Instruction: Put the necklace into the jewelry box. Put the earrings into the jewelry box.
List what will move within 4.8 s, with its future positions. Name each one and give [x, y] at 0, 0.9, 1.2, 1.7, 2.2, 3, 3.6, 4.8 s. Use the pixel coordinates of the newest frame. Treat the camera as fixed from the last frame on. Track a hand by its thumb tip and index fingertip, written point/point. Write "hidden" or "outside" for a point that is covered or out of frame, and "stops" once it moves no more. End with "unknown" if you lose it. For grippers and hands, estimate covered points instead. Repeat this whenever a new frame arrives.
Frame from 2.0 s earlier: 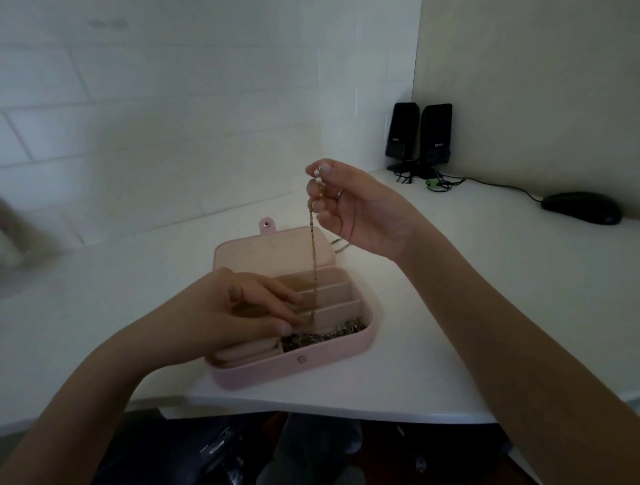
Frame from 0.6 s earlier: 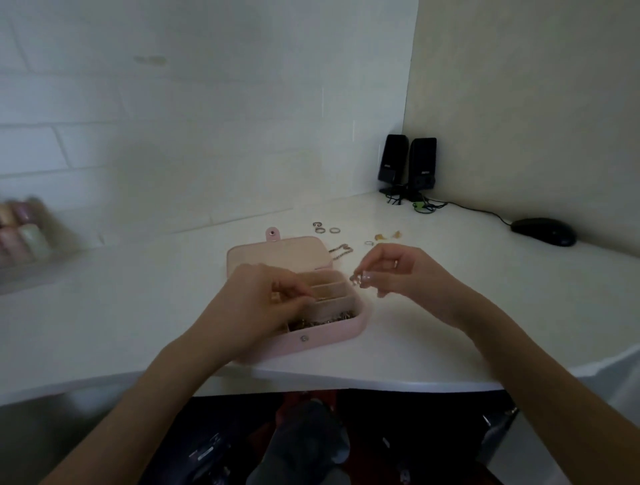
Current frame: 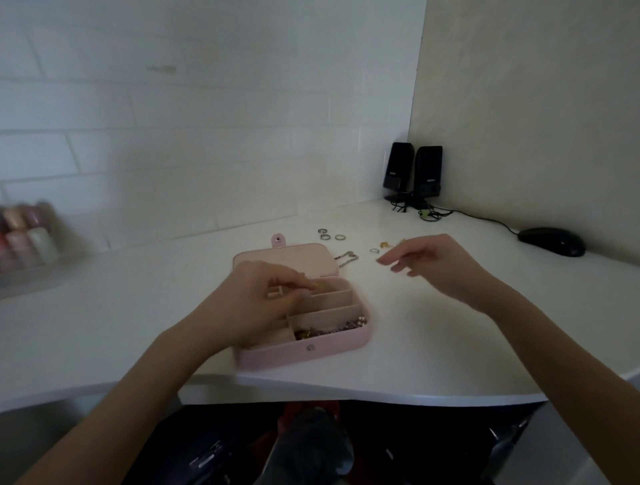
pink jewelry box: [300, 306] [307, 316] [307, 312] [265, 292] [180, 307] [240, 285] [238, 280] [238, 280]
red cord bracelet: hidden hidden hidden hidden [258, 271] [293, 252] [281, 258] [271, 292]
left hand: [307, 290]/[322, 281] [287, 267]/[270, 251] [276, 262]/[264, 246] [233, 229]/[230, 239] [166, 237]/[155, 254] [213, 227]/[199, 238] [269, 266]/[274, 258] [252, 288]/[265, 288]
right hand: [409, 263]/[381, 263] [388, 252]/[388, 247] [332, 262]/[332, 253] [305, 252]/[315, 239] [274, 268]/[260, 256] [287, 226]/[284, 229] [277, 222]/[273, 224] [290, 288]/[290, 283]

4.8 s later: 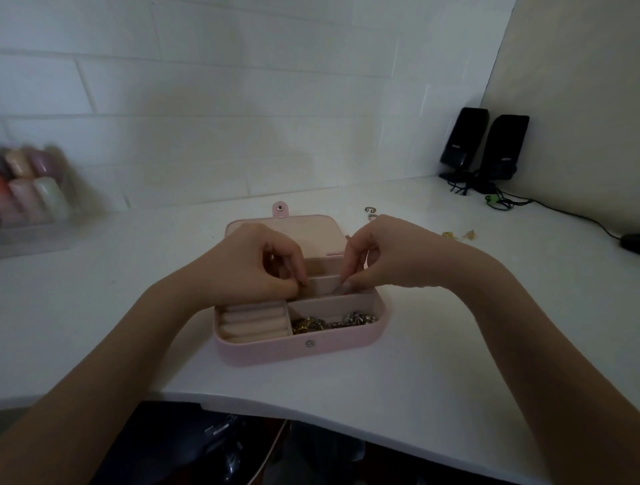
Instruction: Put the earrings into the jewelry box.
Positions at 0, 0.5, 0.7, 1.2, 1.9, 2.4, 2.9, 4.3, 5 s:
pink jewelry box: [298, 290] [298, 290] [282, 281] [292, 277] [322, 268] [322, 268] [322, 268] [322, 268] [336, 270]
wide rose-gold link bracelet: hidden [341, 247] [333, 245] [377, 219] [352, 245] [413, 284] stops
thin beaded chain bracelet: [406, 250] [406, 250] [406, 250] [406, 250] [406, 250] [396, 253] [377, 231] [348, 267] [392, 285]
left hand: [298, 286]/[312, 286] [281, 266]/[299, 238] [277, 263]/[291, 240] [298, 259]/[306, 244] [328, 251]/[329, 244] [330, 255]/[340, 253] [346, 256]/[344, 217] [328, 264]/[329, 262] [337, 241]/[317, 221]
right hand: [342, 286]/[344, 281] [347, 244]/[340, 236] [352, 240]/[347, 241] [374, 207]/[377, 202] [373, 239]/[362, 227] [385, 240]/[395, 233] [359, 200]/[366, 206] [363, 256]/[356, 254] [476, 236]/[471, 236]

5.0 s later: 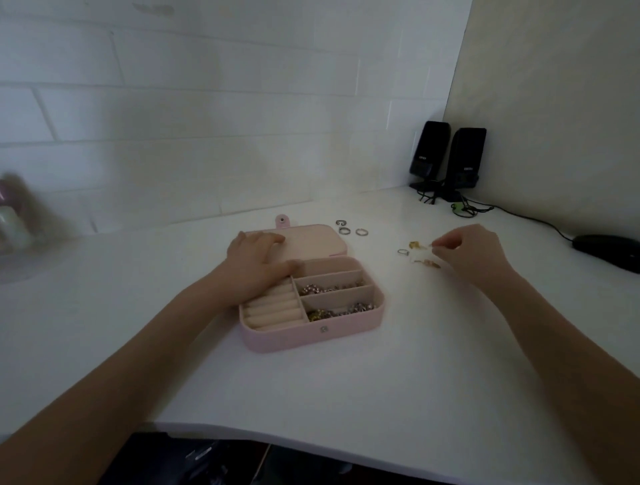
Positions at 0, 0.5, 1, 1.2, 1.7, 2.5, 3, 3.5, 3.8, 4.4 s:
pink jewelry box: [305, 286] [346, 296] stops
rose-gold flower drop earring: [428, 264] [427, 258] [360, 267] [357, 268] [357, 267] [297, 265] [303, 273] [311, 279] [313, 279] [306, 284]
left hand: [303, 258]/[285, 238] [336, 265]/[321, 245] [351, 260]/[347, 251] [347, 257]/[342, 247] [346, 259]/[338, 244] [294, 262]/[294, 260] [298, 266]/[294, 270] [301, 275]/[302, 274] [298, 273]/[297, 272] [297, 273]/[295, 274]
right hand: [437, 246]/[434, 246] [419, 253]/[420, 257] [349, 251]/[348, 255] [346, 254]/[345, 256] [346, 251]/[345, 253] [306, 258]/[297, 257] [315, 270]/[304, 266] [323, 273]/[310, 275] [319, 270]/[307, 271] [310, 274]/[297, 276]

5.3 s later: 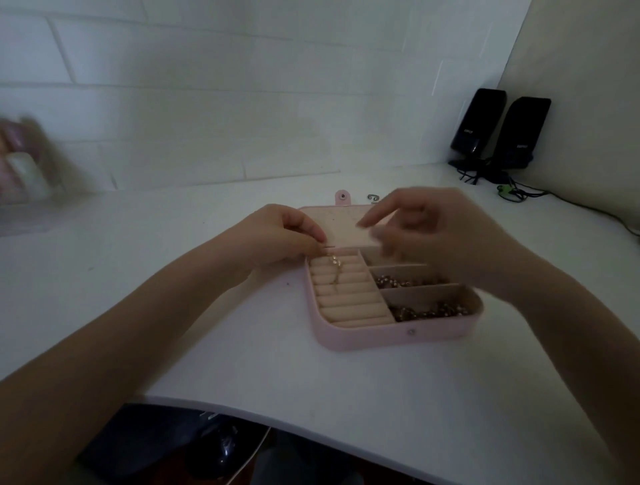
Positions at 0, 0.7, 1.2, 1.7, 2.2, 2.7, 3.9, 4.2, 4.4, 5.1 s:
rose-gold flower drop earring: hidden [478, 227] [400, 203] [387, 215] [377, 221] [377, 222] [398, 204] [389, 198] [386, 200] [382, 216]
left hand: [326, 251]/[326, 243] [344, 203]/[346, 196] [396, 203]/[382, 198] [391, 217]/[383, 206] [382, 208]/[382, 210] [378, 223]/[379, 216] [373, 225]/[380, 225] [397, 205]/[389, 192] [391, 212]/[392, 195] [395, 201]/[382, 190]
right hand: [367, 231]/[359, 227] [481, 220]/[471, 220] [408, 193]/[408, 181] [384, 214]/[390, 179] [376, 227]/[383, 181] [386, 220]/[387, 190] [411, 177]/[415, 179] [397, 183]/[401, 182] [400, 180]/[403, 178] [392, 187]/[396, 191]

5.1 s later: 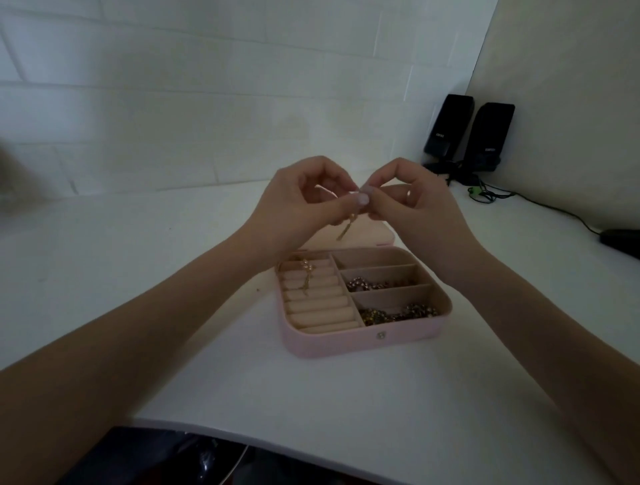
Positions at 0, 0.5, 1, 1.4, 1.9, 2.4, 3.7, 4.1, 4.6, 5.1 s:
rose-gold flower drop earring: [353, 217] [361, 227] [356, 211] [356, 219] [336, 217] [326, 248] [324, 262] [323, 265] [323, 273] [323, 273]
left hand: [365, 202]/[351, 192] [358, 204]/[359, 209] [344, 189]/[349, 194] [341, 199]/[352, 187] [327, 219]/[330, 212] [328, 242]/[325, 241] [325, 253]/[322, 238] [324, 253]/[317, 242] [322, 238]/[320, 240] [326, 240]/[321, 242]
right hand: [362, 188]/[366, 192] [358, 199]/[363, 204] [357, 184]/[355, 190] [346, 213]/[351, 204] [337, 221]/[344, 214] [331, 250]/[336, 246] [332, 264]/[332, 261] [329, 269]/[312, 254] [450, 188]/[435, 183] [432, 224]/[429, 223]

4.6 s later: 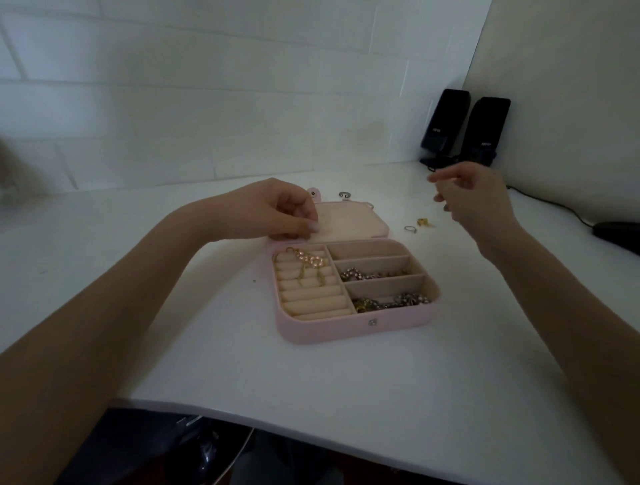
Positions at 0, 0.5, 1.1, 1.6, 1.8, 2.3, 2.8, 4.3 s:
yellow-gold drop earring: [423, 222] [419, 220] [349, 207] [350, 216] [355, 222] [342, 207] [344, 195] [346, 198]
left hand: [316, 230]/[314, 232] [321, 232]/[316, 234] [351, 222]/[349, 192] [354, 223]/[345, 206] [354, 222]/[354, 217] [344, 187]/[338, 186] [336, 190]/[343, 181] [345, 196]/[344, 186]
right hand: [442, 181]/[428, 177] [426, 218]/[423, 217] [346, 202]/[345, 191] [341, 205]/[342, 201] [340, 212]/[342, 203] [350, 177]/[332, 197] [346, 194]/[343, 196] [348, 191]/[352, 189]

